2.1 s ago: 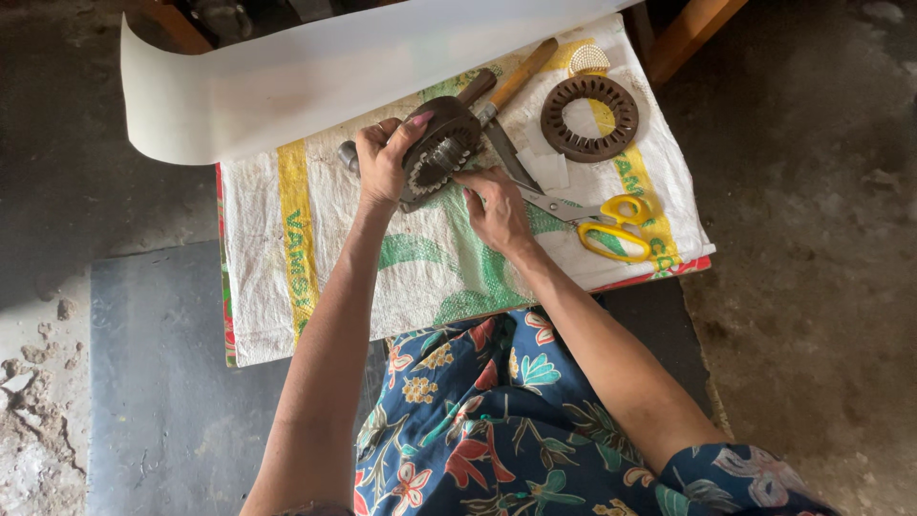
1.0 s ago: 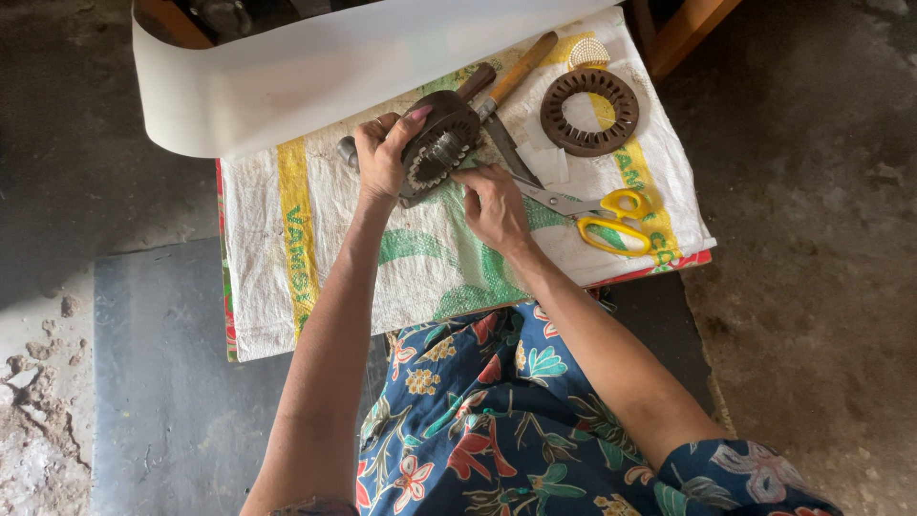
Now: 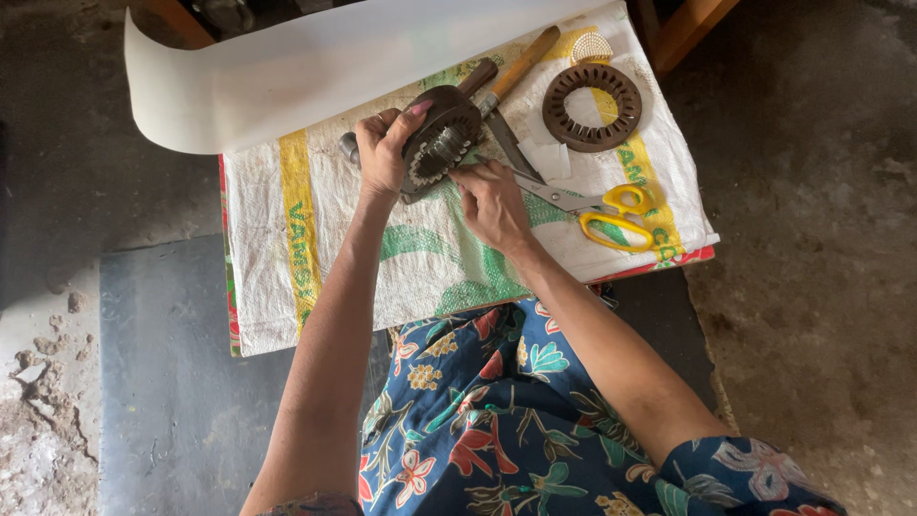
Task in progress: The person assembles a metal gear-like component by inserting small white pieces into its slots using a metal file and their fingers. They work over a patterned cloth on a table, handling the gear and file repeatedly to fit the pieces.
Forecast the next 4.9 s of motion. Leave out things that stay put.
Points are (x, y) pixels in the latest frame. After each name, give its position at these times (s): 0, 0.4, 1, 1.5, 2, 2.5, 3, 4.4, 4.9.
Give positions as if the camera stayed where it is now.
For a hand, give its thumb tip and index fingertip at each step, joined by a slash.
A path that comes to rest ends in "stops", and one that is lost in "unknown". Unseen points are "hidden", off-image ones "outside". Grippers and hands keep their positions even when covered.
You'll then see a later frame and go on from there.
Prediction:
right hand: (465, 188)/(453, 174) (464, 174)/(464, 172) (457, 170)/(461, 172) (456, 169)/(460, 171) (457, 172)/(463, 170) (458, 169)/(462, 169) (460, 169)/(463, 168) stops

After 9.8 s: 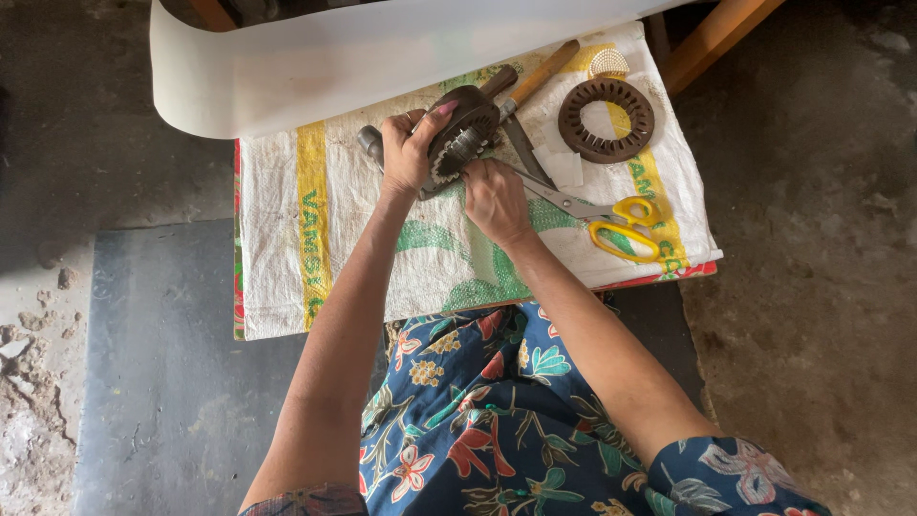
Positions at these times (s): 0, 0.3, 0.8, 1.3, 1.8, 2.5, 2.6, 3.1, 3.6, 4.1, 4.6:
right hand: (471, 173)/(472, 173) (469, 168)/(469, 170) (469, 177)/(469, 176) (468, 176)/(465, 175) (471, 173)/(472, 170) (469, 176)/(469, 174) (469, 175)/(469, 173) (473, 172)/(473, 169) (473, 172)/(475, 172) (475, 169)/(474, 174) (511, 180)/(520, 170)

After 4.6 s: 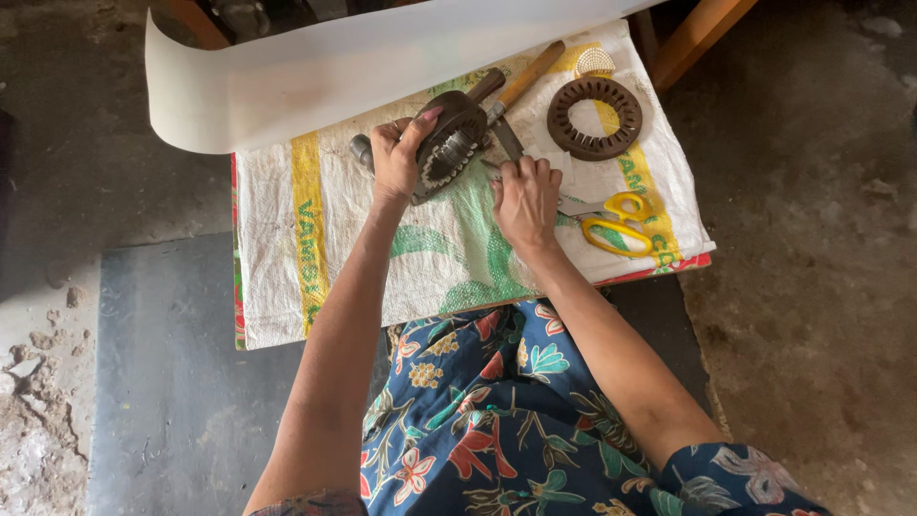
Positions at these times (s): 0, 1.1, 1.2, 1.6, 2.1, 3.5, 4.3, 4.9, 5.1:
yellow-handled scissors: (598, 216) (580, 224) (577, 225) (576, 225) (573, 226) (554, 229) (567, 231) (565, 227) (558, 228)
right hand: (500, 180)/(509, 170) (492, 189)/(486, 175) (492, 188)/(486, 172) (488, 190)/(485, 174) (486, 185)/(485, 174) (476, 179)/(478, 178) (477, 185)/(476, 184) (477, 183)/(475, 178) (473, 178)/(473, 177)

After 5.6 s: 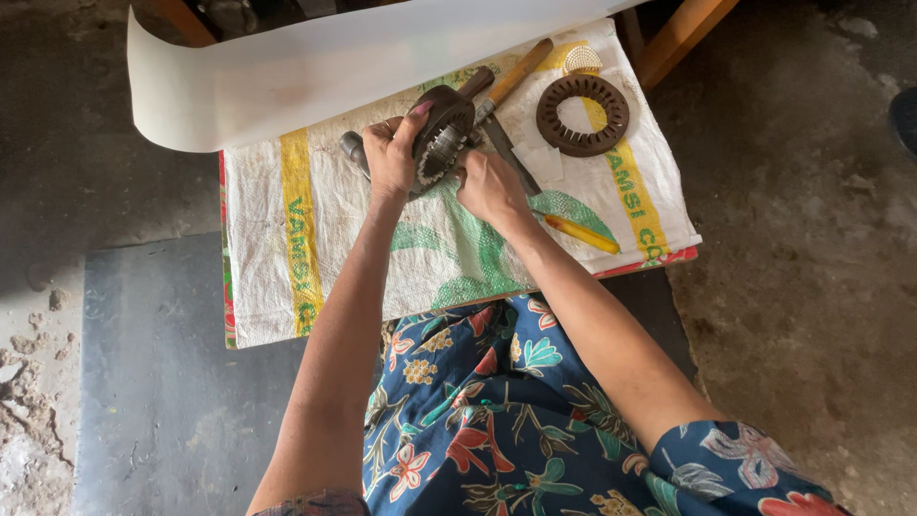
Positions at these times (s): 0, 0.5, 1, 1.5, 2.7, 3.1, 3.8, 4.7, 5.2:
yellow-handled scissors: (550, 219) (554, 218) (581, 212) stops
left hand: (417, 112)/(427, 124) (416, 111)/(427, 118) (416, 116)/(431, 116) (415, 113)/(427, 115) (415, 111)/(418, 131) (415, 111)/(423, 121) (414, 109)/(424, 120) (451, 118)/(441, 106) (441, 131)/(432, 108)
right hand: (474, 181)/(471, 177) (476, 175)/(470, 177) (475, 199)/(479, 191) (455, 171)/(460, 169) (453, 173)/(455, 175) (455, 173)/(456, 171) (446, 182)/(454, 173) (476, 171)/(479, 161) (466, 170)/(466, 167)

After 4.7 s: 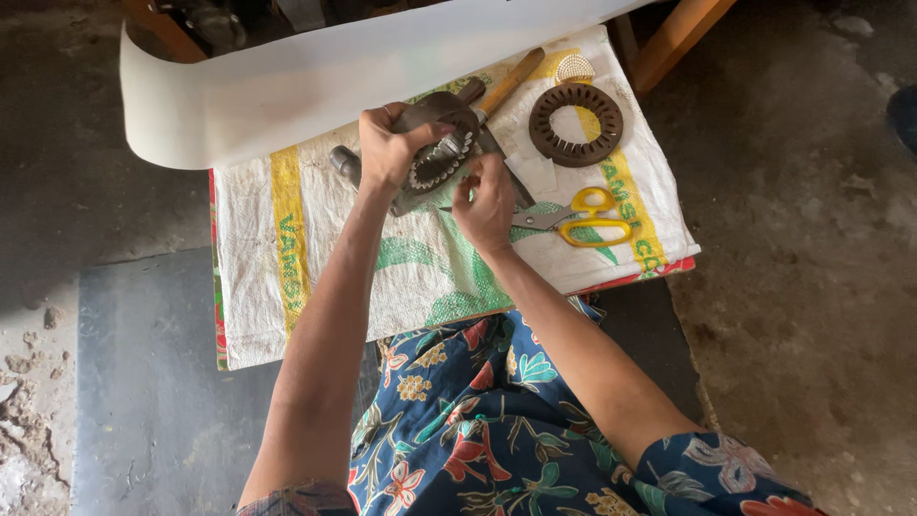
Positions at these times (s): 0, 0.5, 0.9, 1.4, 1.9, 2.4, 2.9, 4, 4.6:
slotted metal ring with white inserts: (437, 142) (432, 147) (432, 147) (432, 149) (434, 145) (432, 146) (439, 146) (423, 142) (419, 138)
left hand: (441, 132)/(431, 121) (431, 144)/(424, 122) (434, 143)/(424, 121) (432, 143)/(424, 123) (433, 141)/(424, 121) (430, 143)/(424, 127) (438, 139)/(428, 121) (408, 107)/(409, 110) (399, 106)/(391, 105)
right hand: (468, 182)/(471, 173) (459, 182)/(459, 179) (453, 184)/(455, 181) (457, 177)/(455, 175) (449, 183)/(454, 183) (448, 182)/(451, 185) (452, 183)/(454, 185) (455, 187)/(452, 174) (452, 184)/(450, 169)

